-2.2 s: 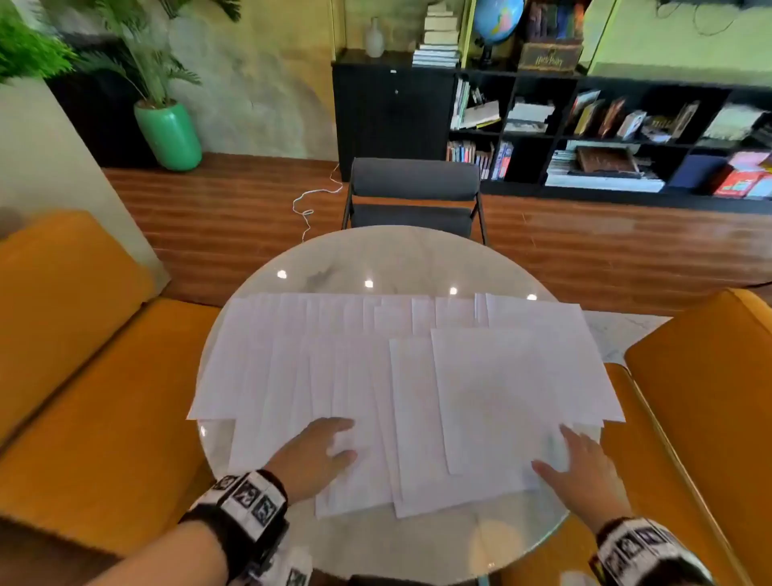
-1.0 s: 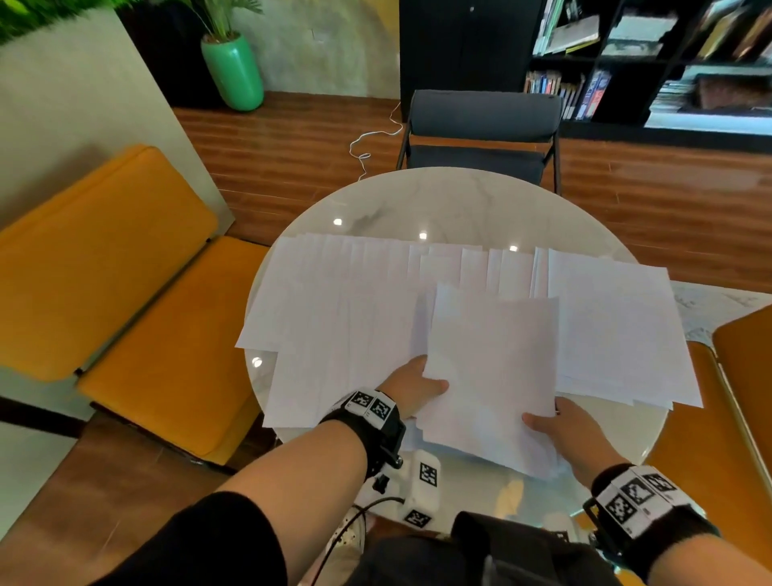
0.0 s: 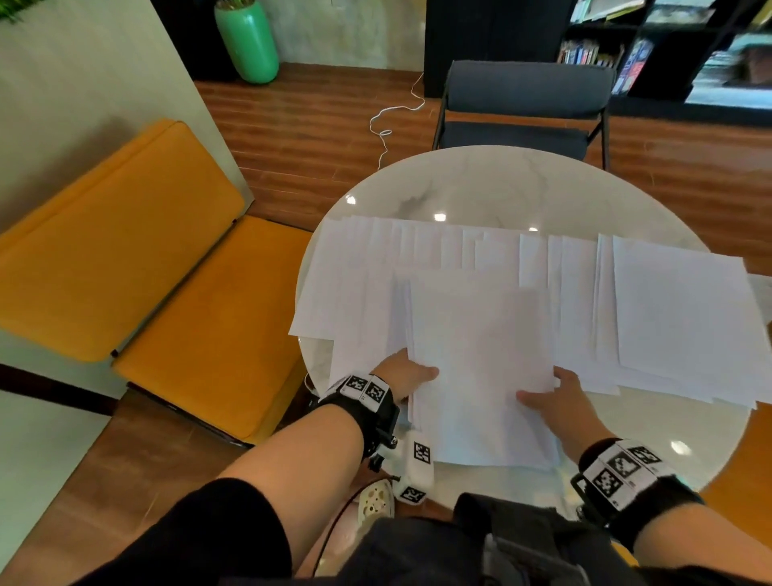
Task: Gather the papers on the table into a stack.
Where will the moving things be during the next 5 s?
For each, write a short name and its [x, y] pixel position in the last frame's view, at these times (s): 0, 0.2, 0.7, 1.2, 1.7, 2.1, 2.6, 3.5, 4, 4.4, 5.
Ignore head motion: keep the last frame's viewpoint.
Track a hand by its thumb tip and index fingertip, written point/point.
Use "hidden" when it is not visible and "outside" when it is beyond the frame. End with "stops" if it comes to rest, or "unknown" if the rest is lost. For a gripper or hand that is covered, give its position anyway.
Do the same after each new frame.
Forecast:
stack of white paper sheets: [480, 372] [485, 358] [470, 368] [414, 365] [410, 349] [404, 337] [473, 329] [499, 375] [497, 375] [498, 375] [501, 365]
left hand: [450, 370]/[429, 366] [431, 365]/[422, 356] [374, 336]/[378, 322] [361, 345]/[357, 343] [358, 338]/[356, 329] [361, 324]/[367, 320] [428, 314]/[426, 312] [452, 347]/[443, 349] [450, 339]/[433, 347] [450, 335]/[434, 344] [464, 350]/[446, 348]
right hand: [516, 394]/[552, 374] [518, 383]/[536, 386] [503, 366]/[514, 372] [453, 357]/[468, 358] [436, 352]/[458, 350] [420, 353]/[438, 331] [562, 333]/[557, 347] [731, 379]/[753, 379] [760, 355]/[759, 354] [697, 336]/[696, 321] [593, 368]/[601, 353]

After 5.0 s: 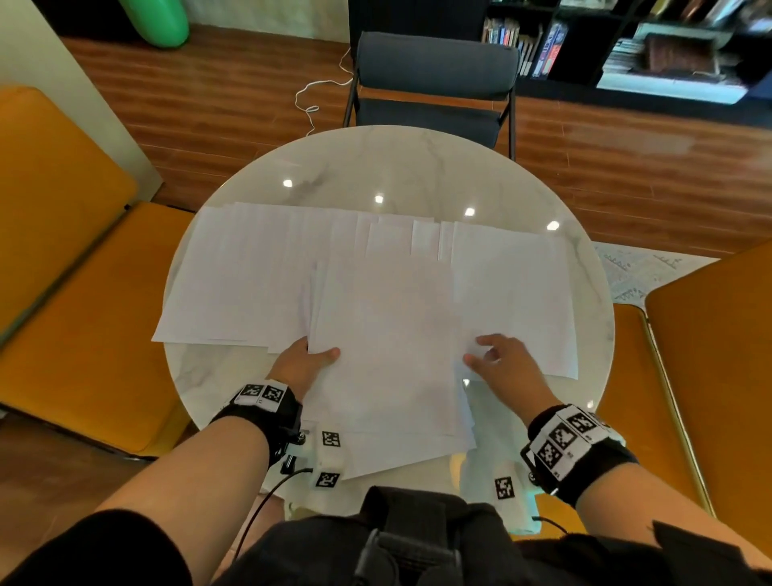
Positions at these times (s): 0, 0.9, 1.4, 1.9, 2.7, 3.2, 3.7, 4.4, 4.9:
stack of white paper sheets: [386, 356] [323, 357] [326, 360] [320, 355] [322, 360] [326, 362] [320, 359] [353, 345] [350, 345]
left hand: [341, 346]/[330, 343] [278, 343]/[272, 343] [269, 340]/[268, 345] [237, 315]/[267, 345] [267, 340]/[271, 342] [264, 339]/[267, 342] [273, 333]/[270, 337] [195, 297]/[176, 280] [230, 297]/[215, 293]
right hand: [464, 355]/[476, 339] [519, 346]/[546, 343] [510, 282]/[509, 268] [383, 366]/[392, 343] [459, 336]/[470, 338] [509, 262]/[510, 257] [381, 379]/[399, 337] [393, 342]/[408, 329] [375, 343]/[399, 339]

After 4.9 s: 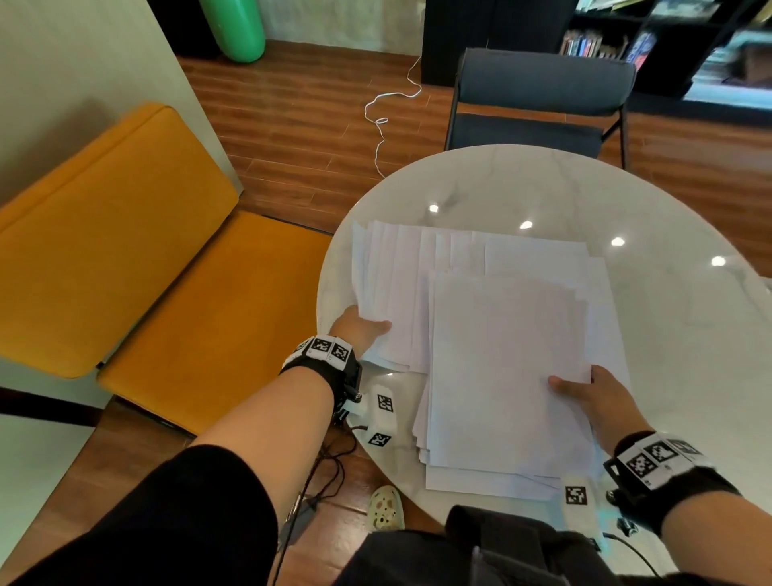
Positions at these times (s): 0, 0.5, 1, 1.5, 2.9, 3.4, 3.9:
stack of white paper sheets: [507, 377] [504, 380] [510, 396] [511, 368] [549, 361] [528, 355] [503, 346]
left hand: [391, 321]/[365, 314] [313, 294]/[311, 284] [405, 344]/[398, 324] [463, 378]/[445, 342] [463, 315]/[430, 304] [464, 324]/[428, 314] [469, 322]/[428, 316]
right hand: [544, 379]/[560, 375] [549, 379]/[564, 383] [584, 355]/[576, 378] [542, 385]/[551, 363] [630, 353]/[648, 357] [584, 332]/[613, 326] [524, 354]/[547, 324]

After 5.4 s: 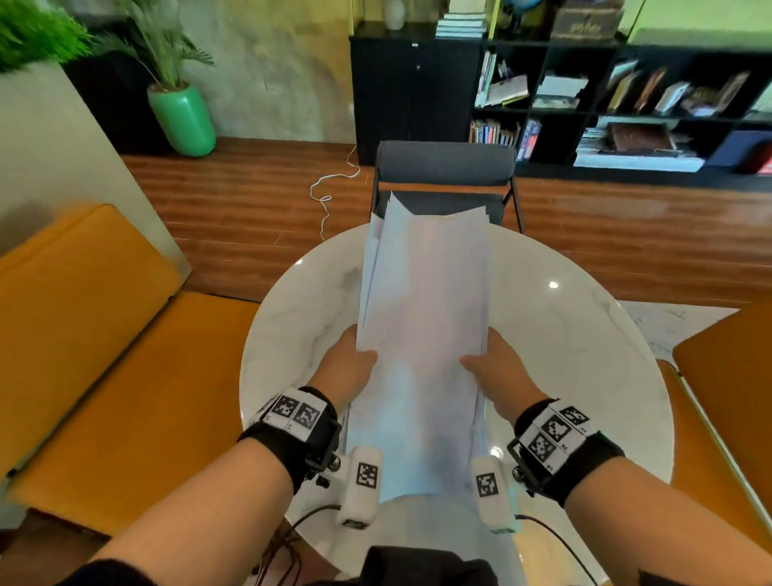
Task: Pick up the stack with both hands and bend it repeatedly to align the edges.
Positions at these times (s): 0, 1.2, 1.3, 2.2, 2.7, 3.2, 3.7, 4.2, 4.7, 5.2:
stack of white paper sheets: [422, 350] [431, 330] [430, 331] [421, 347] [437, 303] [441, 332] [436, 330] [437, 323] [435, 325] [436, 339]
left hand: [372, 351]/[375, 327] [379, 281]/[361, 225] [384, 280]/[377, 217] [391, 313]/[391, 310] [379, 263]/[388, 261] [394, 329]/[391, 322] [397, 333]/[393, 313] [390, 311]/[376, 287] [385, 317]/[385, 303] [394, 334]/[398, 329]
right hand: [464, 359]/[462, 335] [489, 304]/[519, 250] [487, 295]/[521, 230] [480, 319]/[482, 309] [470, 295]/[480, 274] [478, 348]/[492, 325] [482, 344]/[482, 302] [478, 326]/[483, 299] [483, 323]/[486, 291] [476, 329]/[480, 312]

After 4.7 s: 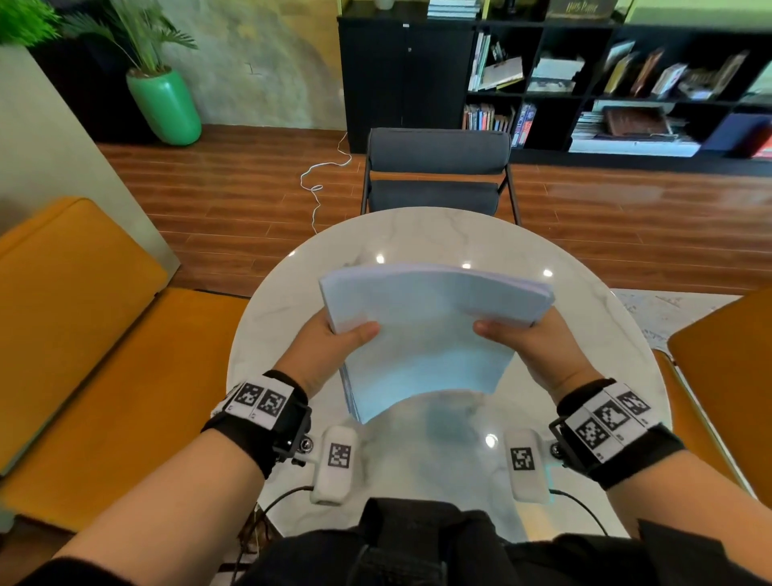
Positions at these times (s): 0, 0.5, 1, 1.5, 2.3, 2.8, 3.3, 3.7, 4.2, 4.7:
stack of white paper sheets: [428, 331] [429, 345] [436, 349] [443, 371] [438, 331] [431, 360] [436, 365] [455, 347] [447, 295] [440, 344]
left hand: [375, 323]/[375, 308] [386, 340]/[389, 335] [395, 314]/[394, 303] [368, 323]/[379, 323] [369, 336]/[368, 334] [353, 331]/[360, 326] [387, 316]/[376, 305] [378, 329]/[400, 309] [381, 304]/[389, 298] [378, 374]/[380, 365]
right hand: [478, 328]/[482, 294] [471, 334]/[476, 315] [481, 295]/[479, 289] [519, 330]/[504, 314] [500, 348]/[509, 344] [502, 355]/[504, 337] [478, 328]/[482, 328] [510, 332]/[492, 307] [494, 318]/[503, 308] [483, 371]/[492, 358]

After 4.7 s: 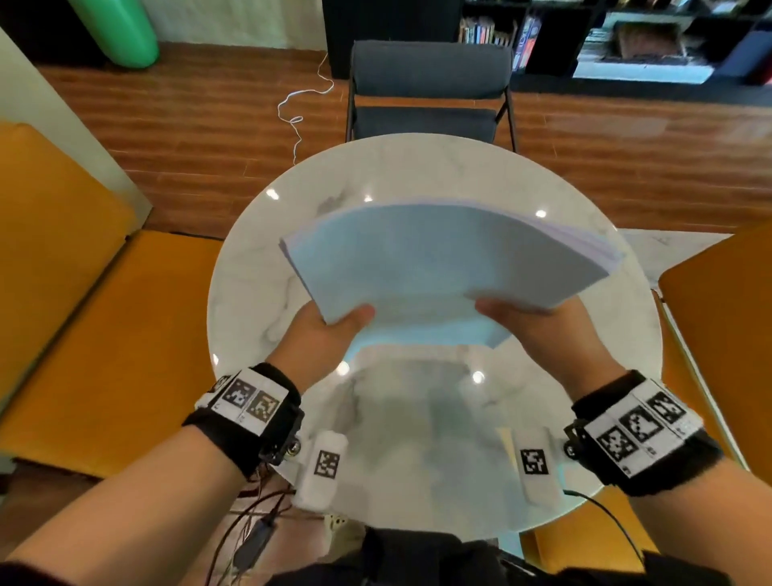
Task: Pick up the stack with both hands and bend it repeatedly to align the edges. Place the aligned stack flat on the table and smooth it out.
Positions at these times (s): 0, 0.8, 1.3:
stack of white paper sheets: [434, 275] [414, 298] [412, 298]
left hand: [367, 310]/[370, 300] [379, 331]/[349, 305] [368, 344]/[357, 314]
right hand: [481, 304]/[491, 289] [473, 338]/[475, 337] [478, 339]/[461, 312]

